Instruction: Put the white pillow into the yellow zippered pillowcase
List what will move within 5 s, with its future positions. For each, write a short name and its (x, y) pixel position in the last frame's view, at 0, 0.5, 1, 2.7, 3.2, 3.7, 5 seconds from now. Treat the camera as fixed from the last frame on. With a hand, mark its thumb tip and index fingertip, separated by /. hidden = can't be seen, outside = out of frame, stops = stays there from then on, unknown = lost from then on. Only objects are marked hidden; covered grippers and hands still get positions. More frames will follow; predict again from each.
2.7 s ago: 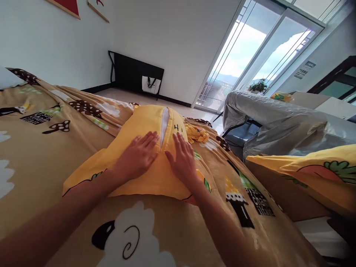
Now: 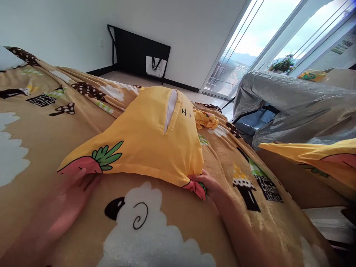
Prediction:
yellow zippered pillowcase: (156, 139) (160, 139) (166, 139) (87, 166) (153, 141) hidden (149, 164)
white pillow: (171, 108) (172, 108) (174, 108) (102, 123) (151, 88) hidden (157, 137)
left hand: (86, 172)/(91, 163) (98, 153)/(101, 143) (154, 173)/(164, 172) unknown
right hand: (189, 178)/(187, 172) (195, 183)/(189, 177) (197, 183)/(191, 179) (179, 114)/(181, 112) (230, 182)/(230, 156) (238, 198)/(226, 191) unknown

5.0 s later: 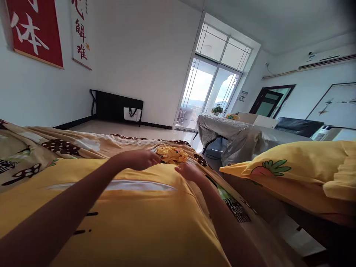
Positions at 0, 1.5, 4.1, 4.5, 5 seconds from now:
yellow zippered pillowcase: (120, 215) (127, 181) (116, 180) (124, 179) (130, 181)
white pillow: (128, 186) (113, 197) (103, 197) (113, 194) (112, 196)
left hand: (153, 164)/(158, 166) (181, 205)/(176, 210) (175, 186)/(178, 186) (177, 174)/(175, 183) (179, 192)/(184, 196)

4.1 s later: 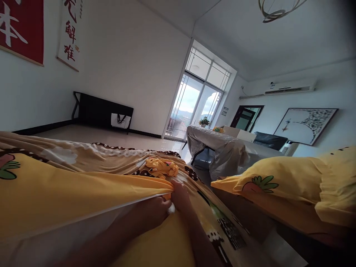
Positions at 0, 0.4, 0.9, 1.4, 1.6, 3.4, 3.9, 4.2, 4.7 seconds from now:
yellow zippered pillowcase: (92, 208) (103, 206) (110, 210) (107, 211) (109, 213) (106, 214) (105, 213) (109, 213) (115, 212)
white pillow: (67, 239) (84, 234) (82, 237) (78, 237) (78, 240) (71, 240) (74, 241) (76, 242) (82, 239)
left hand: (168, 211)/(171, 211) (170, 197)/(168, 209) (173, 221)/(179, 227) (174, 220)/(181, 227) (173, 220)/(178, 224) (174, 215)/(178, 218) unknown
right hand: (173, 191)/(167, 188) (173, 192)/(170, 185) (180, 196)/(175, 194) (178, 196)/(175, 198) (179, 198)/(176, 198) (176, 194)/(171, 188) (175, 193)/(172, 190) (176, 194)/(173, 189) (178, 195)/(174, 189)

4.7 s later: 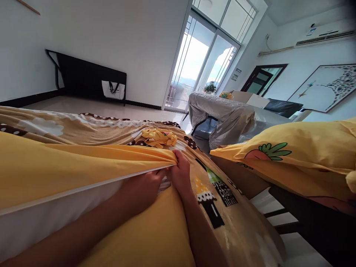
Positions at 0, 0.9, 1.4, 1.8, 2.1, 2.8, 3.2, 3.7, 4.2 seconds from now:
white pillow: (50, 217) (46, 215) (47, 215) (44, 216) (39, 217) (37, 217) (37, 217) (41, 215) (47, 216)
left hand: (155, 181)/(168, 172) (162, 179)/(174, 170) (163, 177)/(172, 168) (165, 179)/(175, 172) (163, 178)/(172, 170) (164, 175)/(172, 170) (163, 175)/(172, 168) (162, 179)/(173, 176) (156, 181)/(168, 175)
right hand: (172, 165)/(168, 159) (170, 165)/(166, 162) (171, 165)/(166, 161) (171, 165)/(164, 160) (170, 165)/(162, 154) (170, 165)/(163, 153) (169, 166)/(160, 153) (168, 164)/(161, 161) (169, 163)/(165, 163)

